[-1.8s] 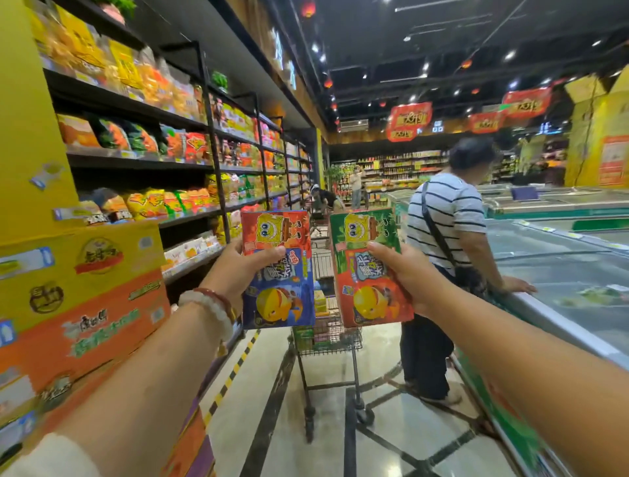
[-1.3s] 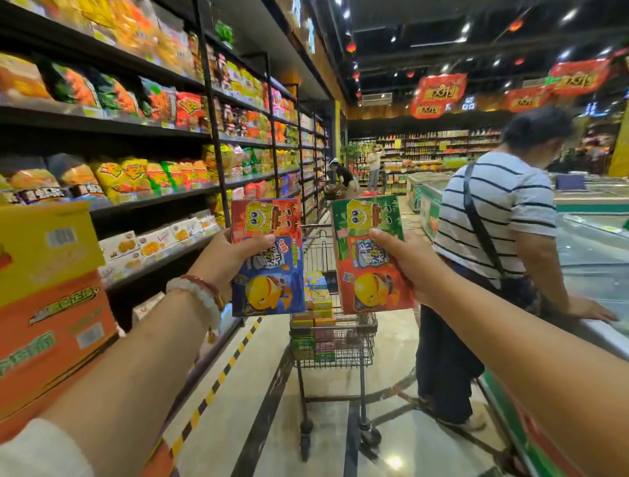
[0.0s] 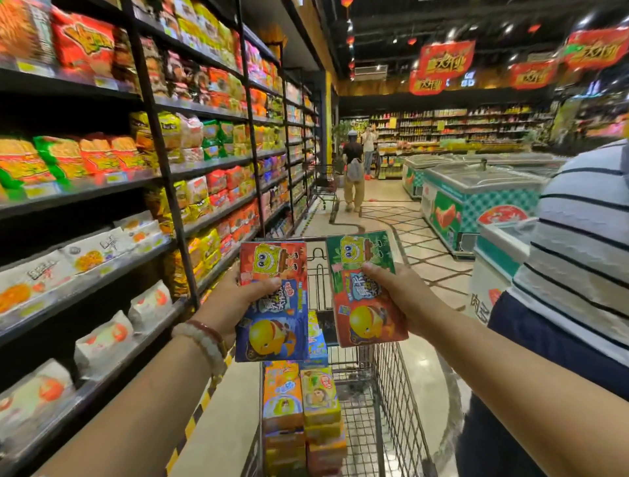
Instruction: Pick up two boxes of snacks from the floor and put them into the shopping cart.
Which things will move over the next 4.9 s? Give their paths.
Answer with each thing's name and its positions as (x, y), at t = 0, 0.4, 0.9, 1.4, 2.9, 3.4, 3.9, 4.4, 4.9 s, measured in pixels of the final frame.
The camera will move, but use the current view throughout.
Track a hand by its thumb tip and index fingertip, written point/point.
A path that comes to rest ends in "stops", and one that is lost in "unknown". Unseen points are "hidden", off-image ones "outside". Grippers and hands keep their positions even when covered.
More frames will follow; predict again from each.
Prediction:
blue and red SpongeBob snack box: (272, 301) (266, 282) (271, 294) (285, 302) (279, 314) (279, 314) (279, 314) hidden hidden
red and green SpongeBob snack box: (366, 287) (334, 274) (330, 288) (317, 311) (305, 313) (305, 313) (305, 313) hidden hidden
left hand: (280, 281)/(275, 271) (271, 266)/(267, 264) (270, 282)/(255, 277) (282, 295)/(274, 291) (275, 284)/(278, 277) (239, 216)/(237, 203) (87, 281)/(86, 235) unknown
right hand: (358, 264)/(357, 268) (328, 257)/(330, 263) (331, 276)/(325, 279) (321, 300)/(327, 303) (303, 282)/(303, 272) (274, 220)/(268, 203) (210, 236)/(184, 209) unknown

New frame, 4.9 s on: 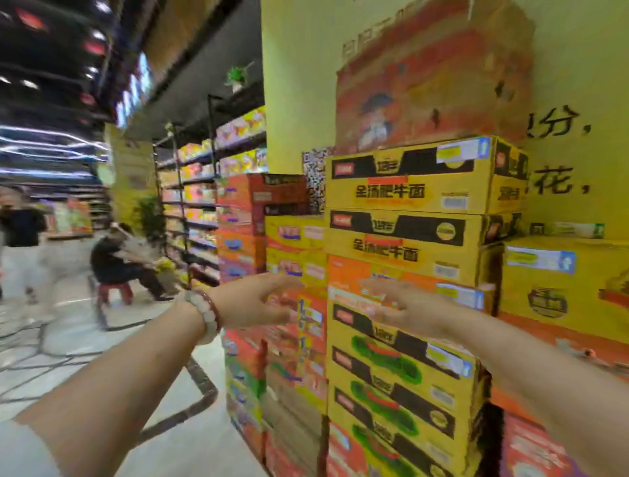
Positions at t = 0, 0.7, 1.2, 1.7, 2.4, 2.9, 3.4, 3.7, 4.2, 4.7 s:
left hand: (296, 310)/(309, 277) (113, 306)/(112, 282) (25, 304)/(25, 280) (22, 293)/(22, 276) (7, 298)/(6, 286) outside outside (6, 476)/(2, 472) outside outside
right hand: (363, 308)/(354, 276) (181, 280)/(171, 266) (96, 278)/(92, 266) (74, 273)/(70, 265) (40, 288)/(36, 282) (27, 326)/(25, 325) (31, 398)/(30, 398) (39, 446)/(36, 444) outside outside

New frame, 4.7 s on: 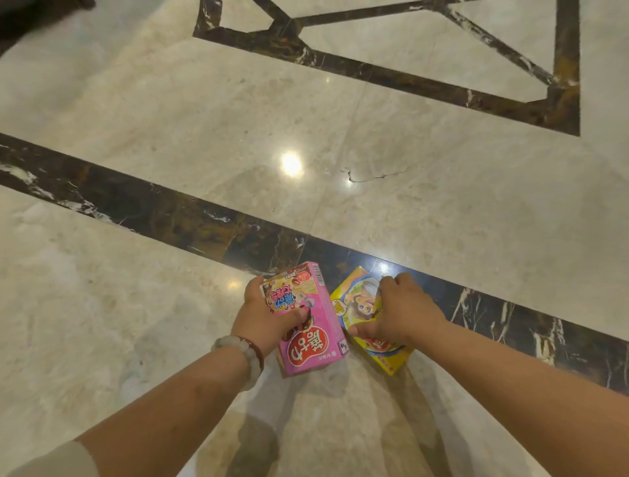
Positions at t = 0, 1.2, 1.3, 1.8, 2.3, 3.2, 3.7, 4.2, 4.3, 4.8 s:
pink snack box: (303, 318) (285, 61) outside hidden hidden hidden hidden hidden hidden hidden
yellow snack box: (372, 320) (432, 118) outside hidden hidden hidden hidden hidden hidden hidden
left hand: (307, 306)/(269, 274) outside/(282, 30) unknown
right hand: (346, 326)/(376, 285) (423, 60)/(421, 66) outside unknown

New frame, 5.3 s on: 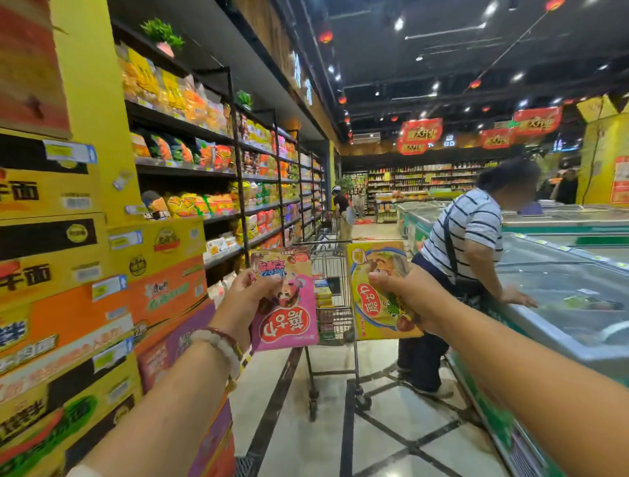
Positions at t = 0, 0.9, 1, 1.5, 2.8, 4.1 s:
pink snack box: (284, 299) (295, 251) (297, 249) (304, 241) (307, 269) (305, 275)
yellow snack box: (383, 290) (338, 245) (337, 244) (340, 239) (323, 270) (317, 281)
left hand: (283, 276)/(276, 276) (295, 239)/(293, 239) (297, 240)/(295, 239) (303, 232)/(300, 233) (308, 263)/(301, 266) (309, 274)/(307, 274)
right hand: (367, 273)/(370, 265) (329, 236)/(332, 234) (329, 237)/(332, 235) (334, 234)/(335, 233) (319, 268)/(319, 268) (314, 274)/(321, 279)

